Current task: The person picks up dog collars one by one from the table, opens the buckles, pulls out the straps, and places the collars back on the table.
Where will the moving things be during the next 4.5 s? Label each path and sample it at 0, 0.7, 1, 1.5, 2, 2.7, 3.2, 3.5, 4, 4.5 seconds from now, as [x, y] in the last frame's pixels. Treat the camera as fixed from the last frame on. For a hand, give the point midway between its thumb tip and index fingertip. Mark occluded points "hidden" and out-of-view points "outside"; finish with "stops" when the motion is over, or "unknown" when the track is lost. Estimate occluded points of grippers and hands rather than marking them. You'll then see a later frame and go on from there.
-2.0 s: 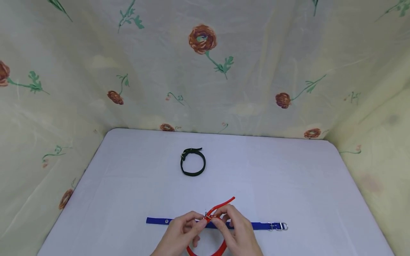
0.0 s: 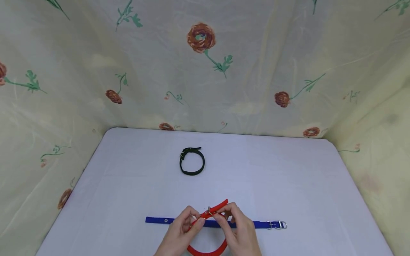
red dog collar: [209, 230] [209, 231] [210, 231] [211, 232] [211, 234] [212, 235] [211, 235] [212, 236] [213, 236] [217, 241]
left hand: [212, 210] [214, 213] [214, 215] [213, 215] [213, 216] [214, 216] [216, 216] [217, 217] [213, 218] [207, 216]
right hand: [222, 206] [221, 209] [223, 207] [222, 210] [222, 211] [222, 213] [224, 210] [222, 213] [229, 206] [238, 201]

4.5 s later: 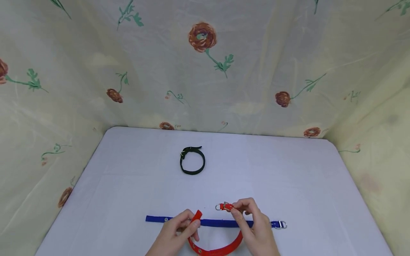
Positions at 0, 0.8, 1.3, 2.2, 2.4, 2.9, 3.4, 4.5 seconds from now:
red dog collar: [217, 240] [222, 219] [224, 199] [217, 205] [217, 208] [217, 213] stops
left hand: [207, 216] [176, 188] [165, 186] [165, 196] [166, 199] [165, 202] [164, 201] [180, 164]
right hand: [238, 200] [284, 185] [294, 185] [276, 197] [277, 199] [277, 203] [278, 204] [246, 172]

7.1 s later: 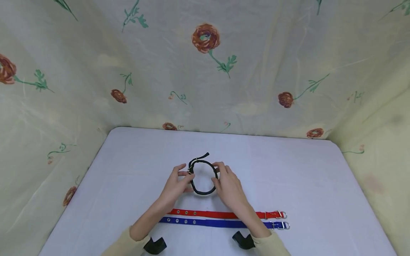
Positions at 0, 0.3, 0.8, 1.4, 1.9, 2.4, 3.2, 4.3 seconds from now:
dark green dog collar: [203, 176] [203, 183] [207, 202] [211, 212] [213, 216] [214, 223] [212, 226] [216, 224]
left hand: [198, 166] [200, 174] [202, 189] [208, 199] [214, 203] [219, 209] [219, 210] [210, 206]
right hand: [220, 169] [219, 175] [223, 192] [228, 200] [228, 202] [220, 206] [217, 209] [219, 210]

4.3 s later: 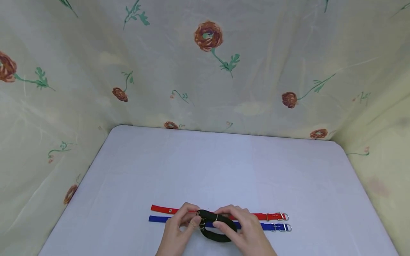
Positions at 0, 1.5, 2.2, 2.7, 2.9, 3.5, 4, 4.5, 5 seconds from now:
left hand: [211, 207] [216, 208] [210, 205] [218, 212] [218, 212] [220, 213] [222, 217] [222, 217] [221, 213]

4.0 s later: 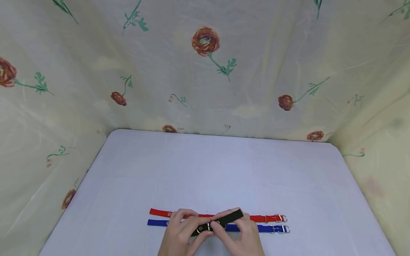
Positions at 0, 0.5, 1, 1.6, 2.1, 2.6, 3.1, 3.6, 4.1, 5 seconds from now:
dark green dog collar: [213, 225] [214, 226] [211, 226] [209, 231] [210, 234] [214, 233] [213, 233] [217, 231] [219, 226] [217, 232]
right hand: [219, 212] [224, 211] [221, 215] [218, 215] [221, 219] [222, 216] [217, 219] [223, 214] [236, 206] [229, 212]

